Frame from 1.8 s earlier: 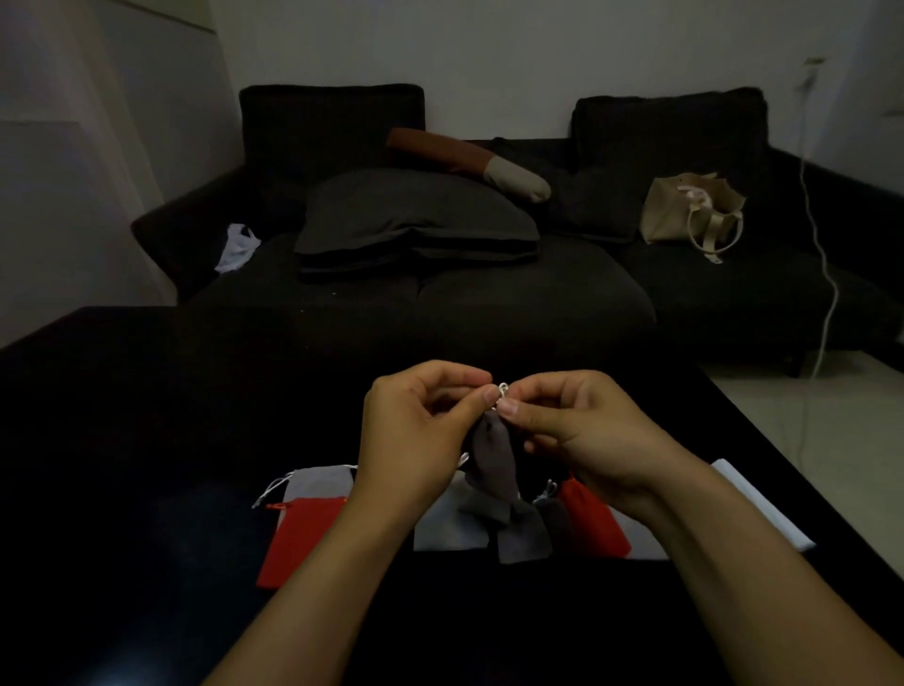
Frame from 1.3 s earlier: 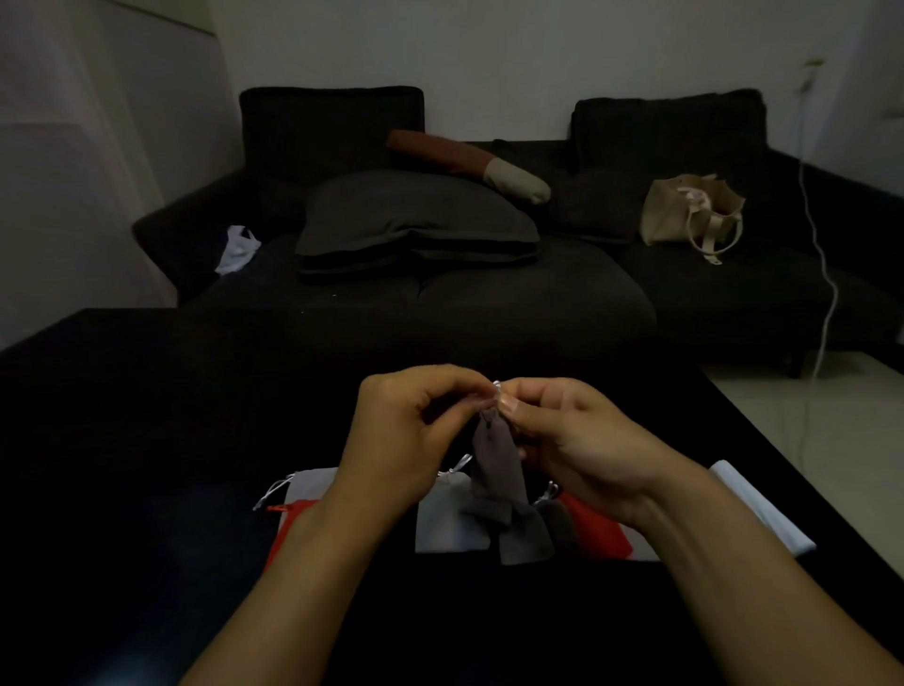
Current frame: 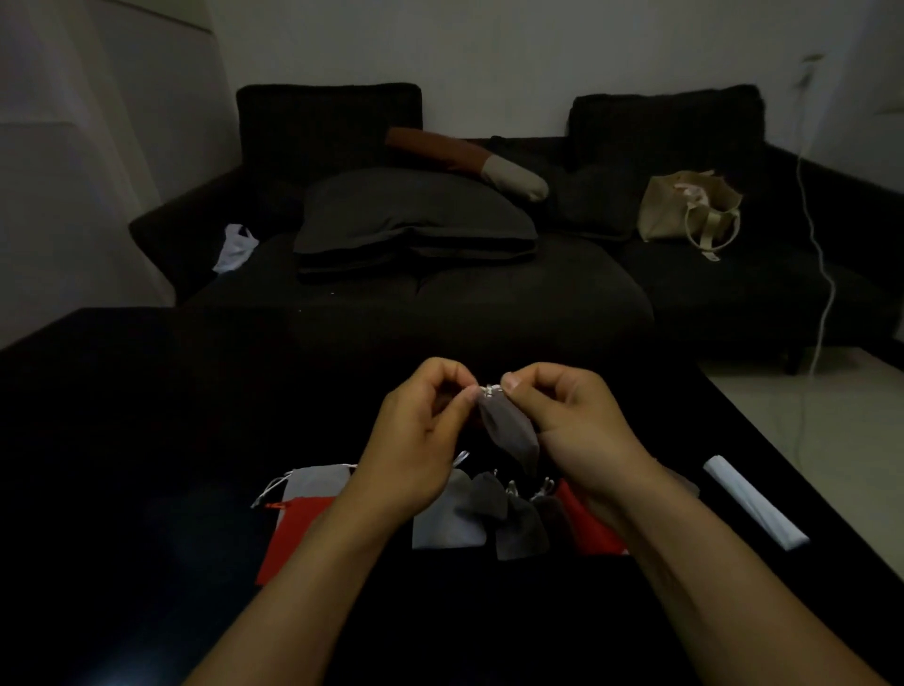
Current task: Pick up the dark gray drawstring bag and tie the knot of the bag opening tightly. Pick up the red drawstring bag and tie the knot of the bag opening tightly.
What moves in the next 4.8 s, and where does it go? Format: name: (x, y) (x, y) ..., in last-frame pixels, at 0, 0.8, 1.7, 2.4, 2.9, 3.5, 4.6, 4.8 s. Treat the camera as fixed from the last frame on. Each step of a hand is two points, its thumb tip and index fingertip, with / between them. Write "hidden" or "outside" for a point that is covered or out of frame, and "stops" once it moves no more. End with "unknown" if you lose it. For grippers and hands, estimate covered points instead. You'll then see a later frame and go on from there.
dark gray drawstring bag: (510, 429) (447, 441) hidden (409, 518) stops
red drawstring bag: (292, 535) (292, 535) (273, 552) (295, 506) (426, 454) (517, 418) (474, 477) (477, 483)
left hand: (475, 390)/(483, 388) (428, 402)/(441, 404) (286, 546)/(268, 483) (321, 487)/(319, 468) (388, 362)/(397, 413) (410, 324)/(421, 350) (492, 378)/(505, 412) (491, 376)/(511, 413)
right hand: (502, 374)/(488, 398) (467, 394)/(461, 416) (373, 513)/(370, 489) (360, 479)/(359, 474) (494, 407)/(480, 413) (576, 318)/(585, 354) (496, 374)/(489, 361) (502, 369)/(493, 367)

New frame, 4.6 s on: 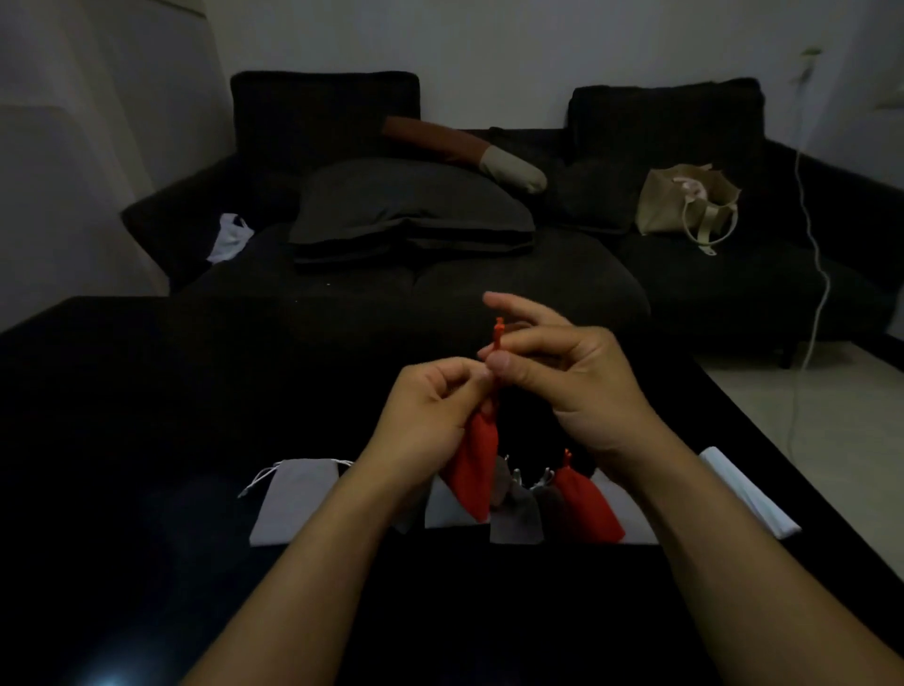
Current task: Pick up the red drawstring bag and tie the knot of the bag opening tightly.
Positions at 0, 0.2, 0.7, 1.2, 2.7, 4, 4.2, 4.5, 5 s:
red drawstring bag: (473, 461) (475, 465) (503, 469) (489, 446) (497, 469) (494, 454) (526, 427) (495, 427) (489, 432)
left hand: (490, 368)/(503, 401) (489, 365)/(509, 402) (489, 375)/(515, 404) (493, 385)/(501, 377) (493, 397)/(500, 387) (471, 382)/(482, 411) (480, 349)/(466, 403) (484, 351)/(475, 402) (480, 382)/(483, 414)
right hand: (494, 362)/(488, 350) (500, 358)/(491, 356) (516, 361)/(504, 357) (486, 410)/(481, 401) (504, 411)/(497, 411) (508, 342)/(522, 373) (533, 324)/(542, 356) (520, 334)/(530, 368) (486, 395)/(505, 428)

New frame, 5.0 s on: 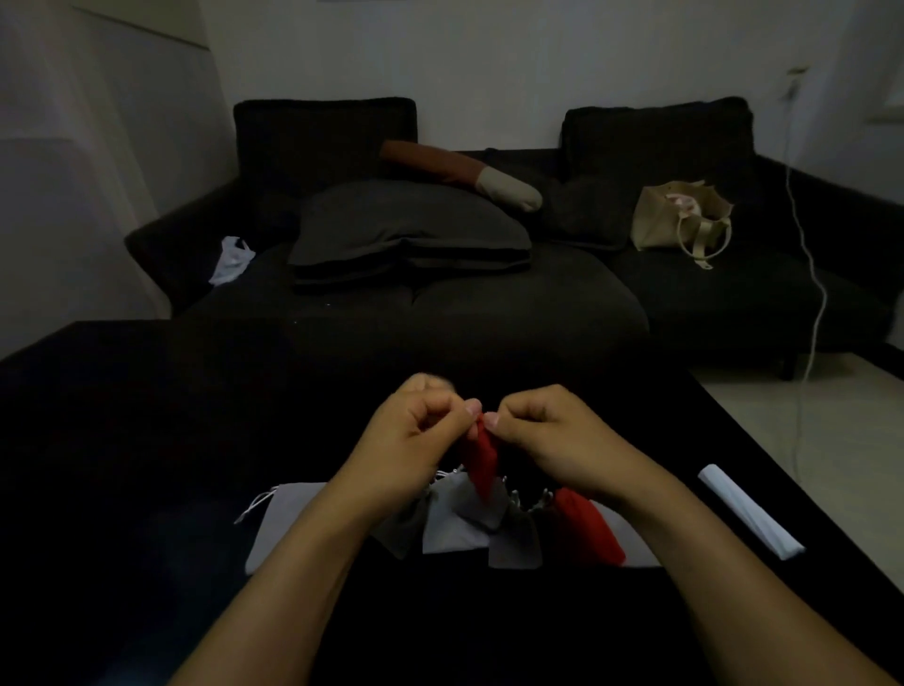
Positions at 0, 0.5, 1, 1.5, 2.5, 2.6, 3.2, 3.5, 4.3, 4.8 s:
red drawstring bag: (480, 457) (452, 456) (439, 486) (419, 478) (436, 467) (442, 481) (464, 473) (461, 457) (480, 455) (472, 460)
left hand: (474, 404)/(477, 437) (453, 383)/(472, 391) (458, 423)/(474, 433) (452, 410)/(467, 419) (454, 399)/(437, 382) (462, 413)/(448, 398) (469, 398)/(472, 375) (452, 382)/(466, 379) (460, 387)/(471, 384) (461, 380)/(468, 374)
right hand: (481, 417)/(500, 451) (482, 403)/(475, 419) (463, 431)/(456, 419) (469, 414)/(477, 418) (482, 422)/(476, 421) (469, 418)/(460, 420) (479, 398)/(479, 398) (466, 398)/(456, 392) (475, 398)/(466, 400) (469, 388)/(457, 406)

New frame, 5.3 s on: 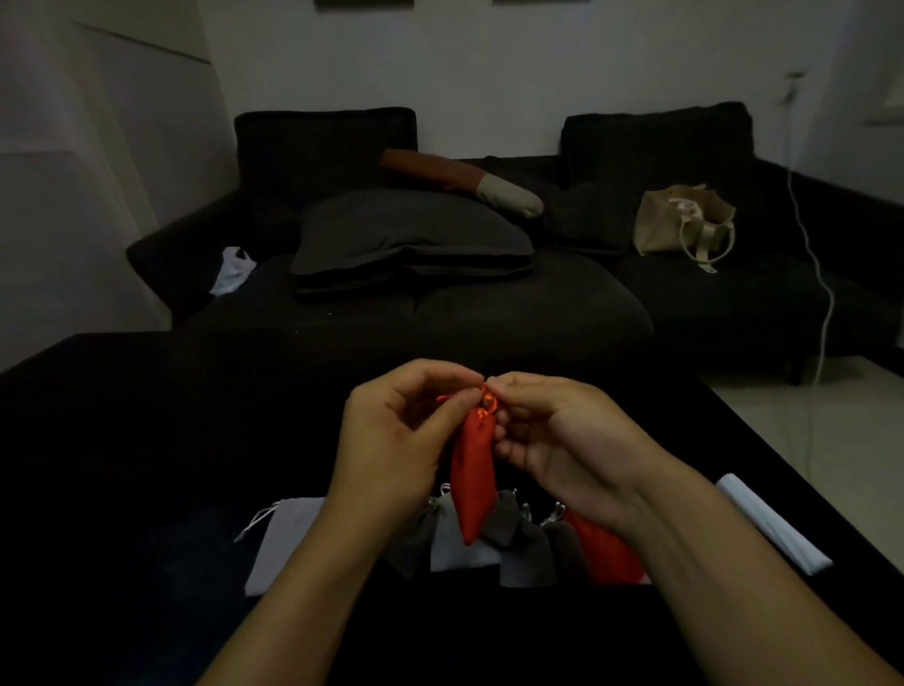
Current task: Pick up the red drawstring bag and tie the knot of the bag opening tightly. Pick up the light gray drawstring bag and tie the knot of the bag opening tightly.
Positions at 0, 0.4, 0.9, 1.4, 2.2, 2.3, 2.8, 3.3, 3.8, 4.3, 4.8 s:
red drawstring bag: (473, 474) (465, 507) (471, 480) (475, 458) (435, 544) stops
light gray drawstring bag: (285, 540) (285, 540) (285, 540) (285, 540) (304, 548) (309, 552) (375, 438) (493, 404) (514, 424) (493, 464) (472, 467)
left hand: (474, 395)/(483, 376) (479, 442)/(492, 427) (461, 416)/(463, 426) (461, 401)/(465, 416) (313, 548)/(290, 517) (317, 541)/(308, 518) (398, 414)/(388, 392) (419, 345)/(460, 348) (377, 338)/(404, 371) (382, 340)/(412, 384) (464, 366)/(478, 373)
right hand: (484, 388)/(481, 399) (479, 428)/(470, 431) (482, 413)/(484, 423) (494, 387)/(487, 407) (386, 493)/(397, 455) (359, 512)/(366, 461) (437, 389)/(427, 411) (561, 337)/(523, 364) (623, 308)/(613, 362) (550, 338)/(553, 368) (507, 372)/(493, 360)

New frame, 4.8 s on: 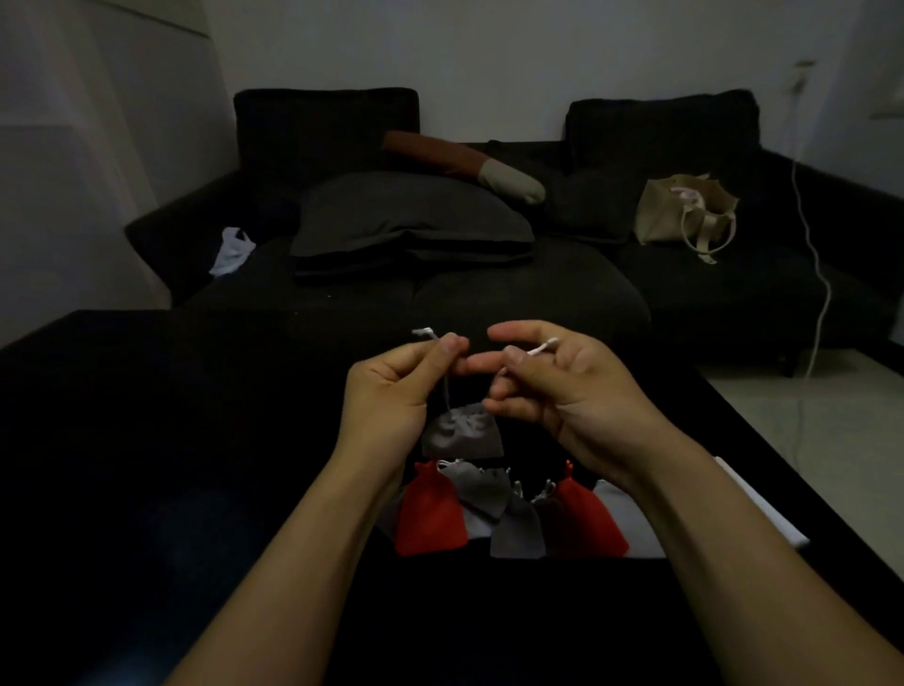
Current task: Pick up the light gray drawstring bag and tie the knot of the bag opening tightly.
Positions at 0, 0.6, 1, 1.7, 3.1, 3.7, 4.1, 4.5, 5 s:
light gray drawstring bag: (463, 433) (484, 507) (485, 507) (484, 489) (476, 422) (472, 410) (476, 416) (490, 434) (465, 468)
left hand: (460, 344)/(474, 352) (483, 357)/(528, 400) (495, 371)/(512, 414) (458, 360)/(489, 371) (373, 335)/(391, 384) (382, 333)/(405, 387) (475, 409)/(473, 410) (474, 400)/(466, 427) (458, 384)/(477, 399)
right hand: (502, 351)/(489, 340) (498, 348)/(480, 362) (504, 362)/(496, 344) (476, 410)/(463, 402) (544, 340)/(540, 353) (458, 423)/(498, 427) (474, 416)/(483, 432) (484, 406)/(480, 412) (492, 408)/(483, 414)

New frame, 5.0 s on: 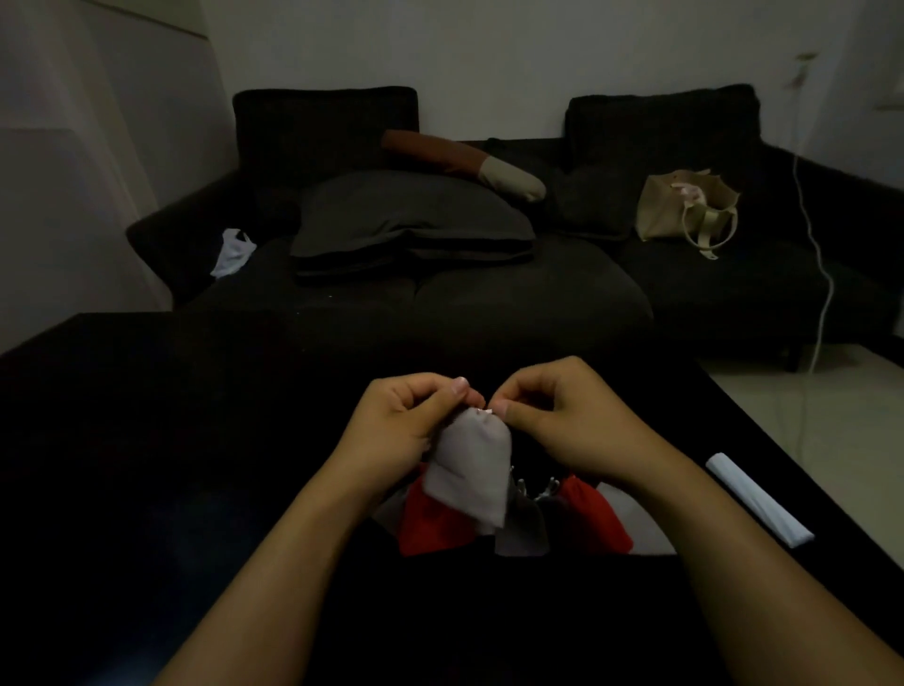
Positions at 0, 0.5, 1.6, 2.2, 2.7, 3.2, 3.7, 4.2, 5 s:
light gray drawstring bag: (469, 467) (454, 513) (485, 486) (522, 500) (492, 442) (486, 456) (494, 452) (506, 460) (498, 471)
left hand: (461, 383)/(481, 397) (473, 431)/(480, 433) (482, 428)/(480, 387) (493, 423)/(498, 366) (466, 381)/(477, 373) (474, 393)/(479, 376) (471, 391)/(481, 377) (481, 407)/(490, 385) (487, 412)/(497, 399)
right hand: (496, 407)/(486, 412) (472, 442)/(475, 429) (467, 427)/(463, 424) (501, 403)/(491, 403) (487, 388)/(475, 396) (481, 400)/(475, 400) (487, 395)/(472, 406) (495, 399)/(481, 415) (483, 386)/(477, 410)

